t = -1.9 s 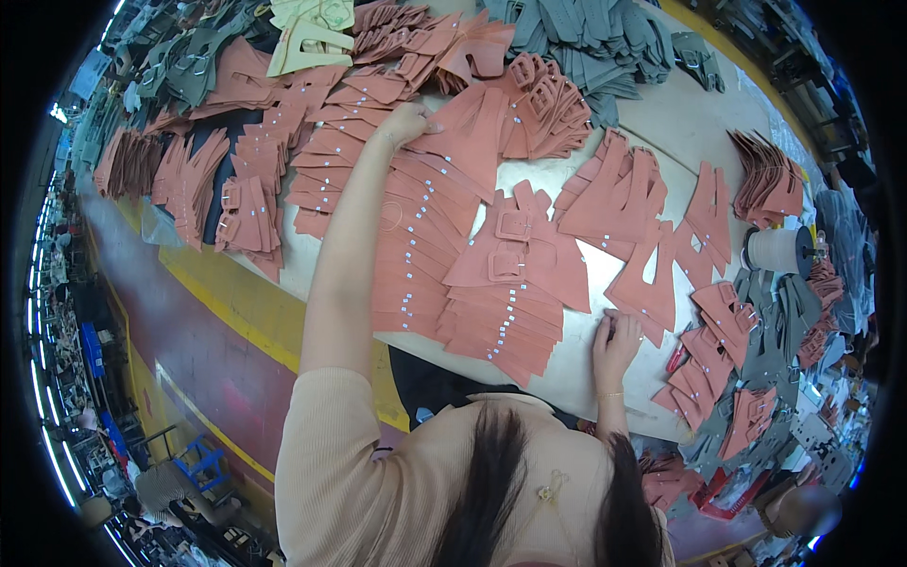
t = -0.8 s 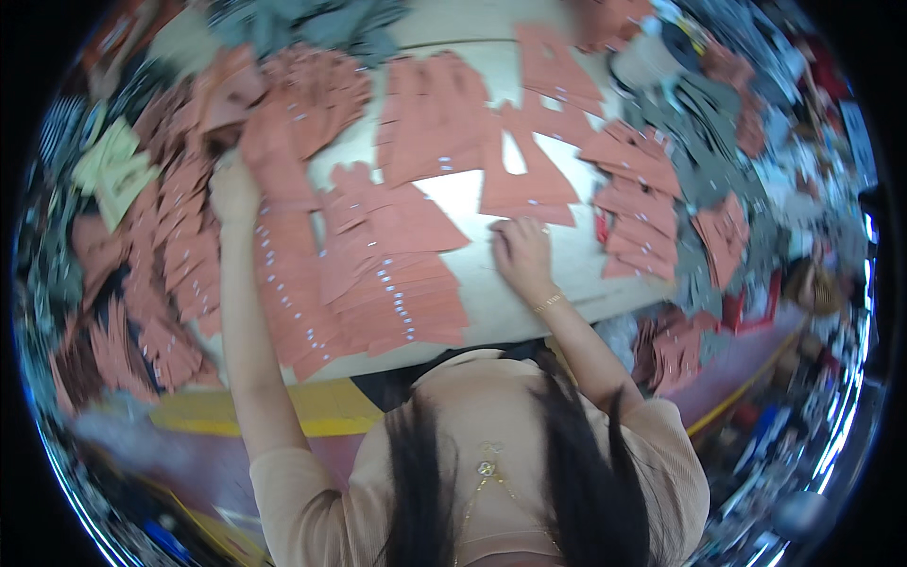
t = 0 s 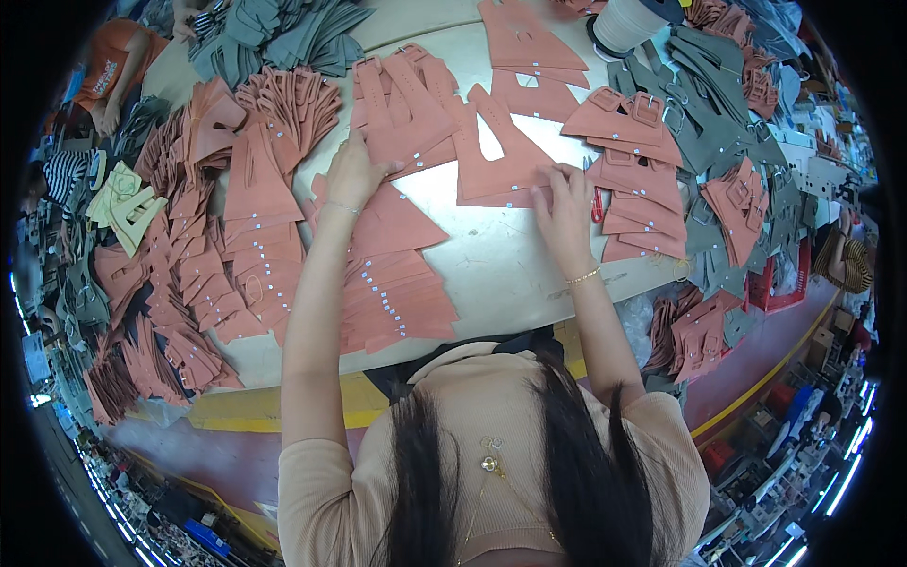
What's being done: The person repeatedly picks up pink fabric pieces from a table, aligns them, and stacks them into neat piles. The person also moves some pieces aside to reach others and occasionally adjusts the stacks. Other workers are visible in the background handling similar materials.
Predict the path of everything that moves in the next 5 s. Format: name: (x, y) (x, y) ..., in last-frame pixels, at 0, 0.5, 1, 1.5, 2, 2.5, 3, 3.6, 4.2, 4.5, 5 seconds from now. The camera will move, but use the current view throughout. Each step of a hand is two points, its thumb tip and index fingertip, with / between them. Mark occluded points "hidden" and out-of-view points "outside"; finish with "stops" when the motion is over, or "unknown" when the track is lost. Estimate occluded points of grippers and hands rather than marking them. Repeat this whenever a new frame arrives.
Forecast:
small bunch of pink fabric pieces: (401, 125) (404, 125) (396, 119) (397, 118) (245, 113) (256, 125) (268, 124) (255, 136) (241, 135) (347, 90) (381, 134)
pink slotted fabric piece: (506, 164) (498, 167) (504, 164) (506, 161) (408, 104) (413, 141) (414, 130) (416, 130) (405, 128) (505, 58) (462, 82)
left hand: (396, 164)/(363, 137) (392, 165)/(360, 139) (384, 140)/(372, 124) (377, 132)/(362, 117) (223, 138)/(216, 130) (234, 149)/(229, 141) (272, 149)/(253, 144) (247, 168)/(242, 164) (231, 167)/(225, 157) (316, 130)/(310, 119) (353, 122)/(351, 116)
right hand: (536, 191)/(543, 171) (526, 184)/(546, 149) (537, 163)/(545, 158) (541, 159)/(547, 152) (459, 107)/(458, 99) (452, 129)/(467, 105) (457, 132)/(464, 105) (453, 121)/(453, 106) (432, 113)/(440, 98) (523, 62)/(533, 44) (492, 71)/(500, 63)

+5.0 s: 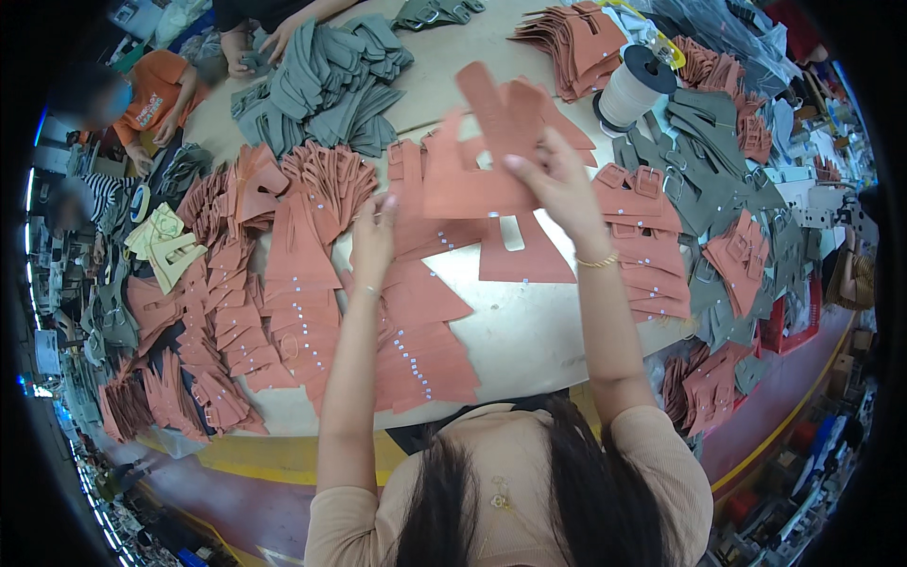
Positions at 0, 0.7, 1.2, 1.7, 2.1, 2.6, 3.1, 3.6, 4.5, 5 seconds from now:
pink slotted fabric piece: (485, 173) (441, 204) (443, 204) (447, 204) (447, 204) (447, 204) (447, 204) (447, 204) hidden hidden
pink fabric piece with buckles: (636, 200) (636, 200) (636, 200) (636, 200) (636, 200) (636, 200) (627, 199) (614, 192) (437, 202) (441, 191)
left hand: (388, 203)/(386, 195) (398, 200)/(413, 204) (402, 201)/(397, 189) (399, 213)/(400, 210) (398, 210)/(398, 208) (401, 212)/(401, 208) (407, 214)/(404, 212) (418, 213)/(413, 212) (416, 207)/(417, 198) (415, 198)/(414, 176)
right hand: (509, 163)/(516, 154) (486, 206)/(492, 194) (484, 204)/(482, 202) (508, 218)/(514, 204) (535, 251)/(548, 232) (542, 267)/(552, 245) (651, 211)/(674, 202) (639, 191)/(655, 184) (467, 201)/(482, 188) (515, 203)/(495, 203)

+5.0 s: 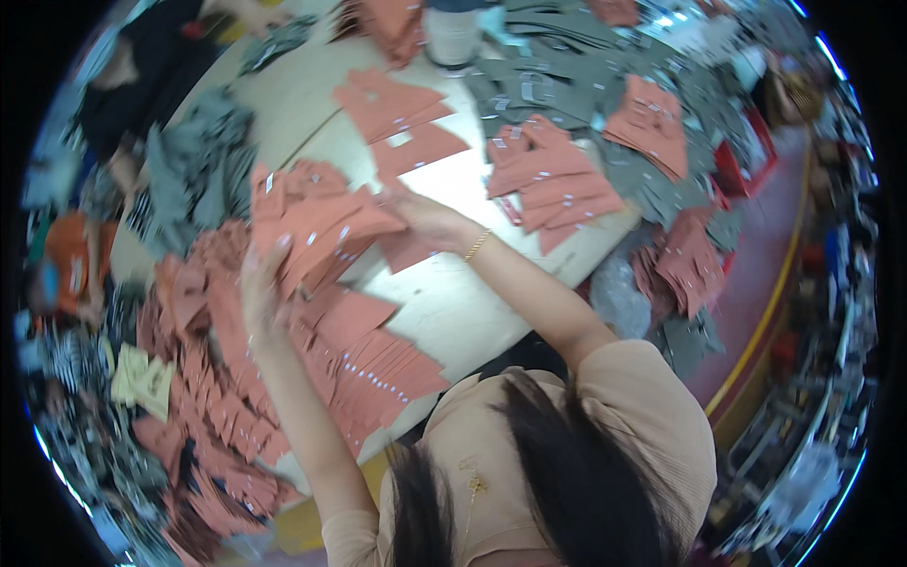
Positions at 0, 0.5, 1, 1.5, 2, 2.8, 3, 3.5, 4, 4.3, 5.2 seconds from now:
pink fabric piece with buckles: (315, 217) (406, 222) (653, 120) stops
pink slotted fabric piece: (419, 149) (419, 149) (419, 149) (419, 149) (419, 149) (419, 149) (419, 149) (419, 149) (419, 149) (419, 147) (269, 228)
left hand: (287, 238)/(283, 218) (387, 257)/(366, 229) (322, 257)/(308, 238) (307, 258)/(291, 252) (321, 252)/(296, 251) (322, 254)/(307, 252) (323, 255)/(309, 251) (328, 253)/(300, 245) (326, 253)/(301, 244) (326, 254)/(303, 248) (277, 249)/(290, 252)
right hand: (379, 192)/(374, 198) (434, 229)/(415, 188) (661, 126)/(667, 112) (672, 124)/(703, 111) (506, 183)/(503, 162) (455, 238)/(452, 203) (455, 237)/(454, 203) (457, 237)/(454, 201) (451, 218)/(458, 192) (443, 143)/(460, 116) (302, 217)/(304, 205)

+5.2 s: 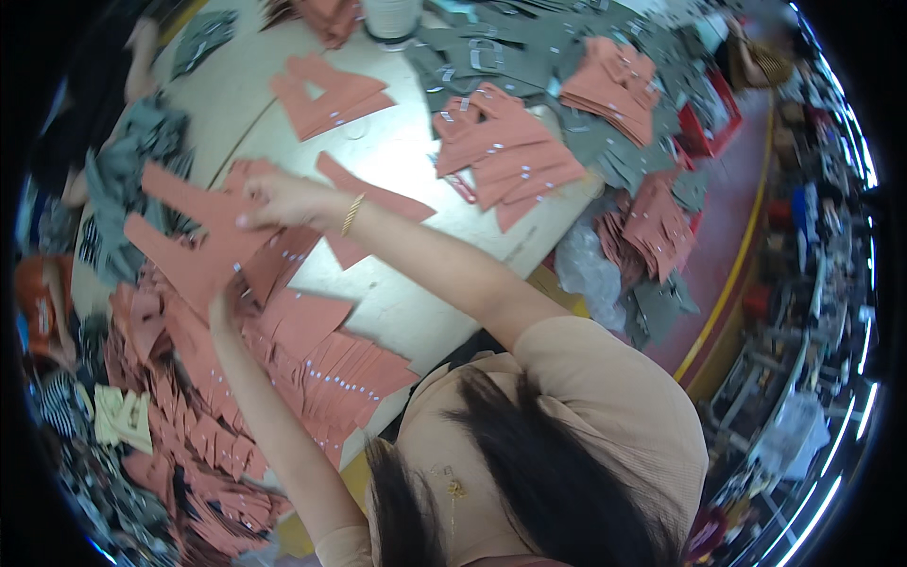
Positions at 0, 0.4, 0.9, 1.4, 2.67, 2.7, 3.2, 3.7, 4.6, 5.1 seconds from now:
pink slotted fabric piece: (210, 241) (261, 231) (265, 229) (281, 233) (281, 233) (281, 233) hidden hidden hidden hidden
pink fabric piece with buckles: (483, 130) (483, 130) (483, 130) (479, 129) (284, 160) (244, 195) (272, 228) (251, 230) (612, 83) (619, 78)
left hand: (226, 258)/(240, 257) (218, 247)/(240, 254) (246, 255)/(249, 252) (254, 256)/(256, 258) (264, 252)/(260, 258) (263, 250)/(258, 253) (243, 244)/(257, 249) (227, 253)/(215, 223) (274, 236)/(252, 207) (245, 267)/(232, 255)
right hand: (242, 224)/(244, 209) (281, 229)/(283, 214) (297, 213)/(299, 193) (507, 121)/(531, 113) (329, 138)/(332, 116) (300, 153)/(301, 130) (288, 207)/(296, 191) (272, 211)/(274, 210) (624, 104)/(645, 100) (626, 108)/(663, 94)

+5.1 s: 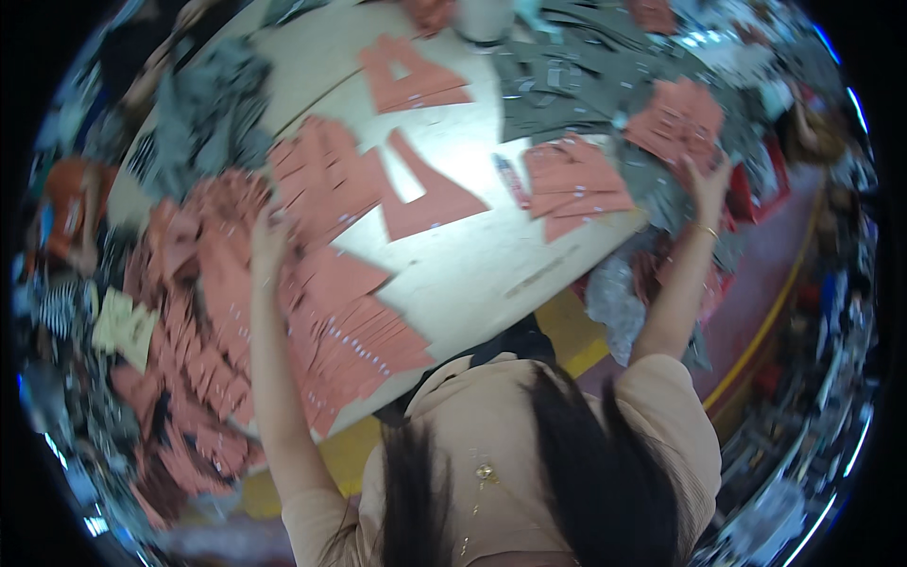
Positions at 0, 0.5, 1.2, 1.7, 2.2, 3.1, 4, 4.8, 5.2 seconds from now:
pink slotted fabric piece: (411, 79) (411, 79) (411, 79) (411, 79) (414, 80) (328, 95) (345, 187) stops
pink fabric piece with buckles: (570, 174) (570, 174) (570, 174) (570, 174) (570, 174) (570, 174) (570, 174) (571, 172) (450, 273)
left hand: (293, 217)/(283, 203) (325, 208)/(299, 199) (329, 209)/(304, 201) (330, 209)/(308, 196) (333, 206)/(312, 201) (293, 186)/(314, 191) (311, 204)/(311, 194) stops
right hand: (682, 155)/(718, 148) (661, 135)/(697, 123) (456, 206)/(458, 168) (458, 174)/(462, 150) (453, 93)/(475, 83) (375, 69)/(376, 30) (513, 157)/(513, 142) (582, 165)/(577, 170) (499, 279)/(505, 289)

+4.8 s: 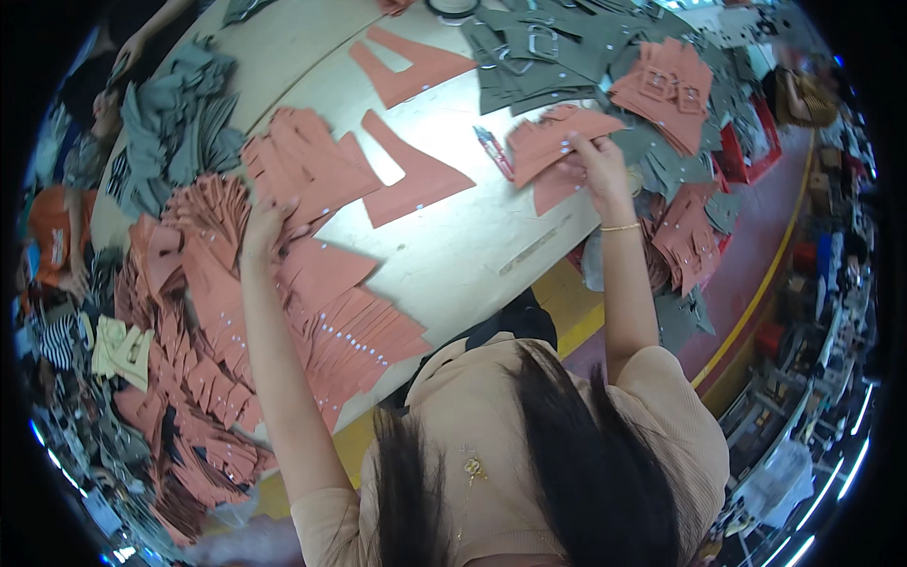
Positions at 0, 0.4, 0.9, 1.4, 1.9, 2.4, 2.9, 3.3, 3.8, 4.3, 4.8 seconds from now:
pink fabric piece with buckles: (558, 140) (439, 255) (427, 264) stops
pink fabric piece with buckles: (557, 187) (557, 187) (568, 164) (568, 154) (294, 185) (257, 189) (180, 236) (171, 255) (179, 260) (184, 263) (183, 272)
pink slotted fabric piece: (414, 181) (414, 181) (414, 181) (414, 181) (414, 181) (414, 181) (408, 184) (300, 188) (318, 184) stops
left hand: (294, 198)/(290, 190) (294, 196)/(295, 188) (293, 196)/(295, 187) (298, 196)/(300, 185) (260, 181)/(284, 179) (260, 195)/(254, 173) (175, 244)/(164, 224) (159, 270)/(148, 253) (162, 278)/(153, 262) (169, 279)/(159, 262) (175, 280)/(162, 261)
right hand: (569, 132)/(564, 137) (491, 257)/(498, 266) (581, 156)/(601, 134) (571, 148)/(588, 122) (321, 165)/(336, 145) (408, 152)/(418, 131) (443, 181)/(451, 159) (329, 181)/(336, 167) (353, 173)/(370, 152) (354, 170)/(365, 149) (355, 171)/(363, 150)

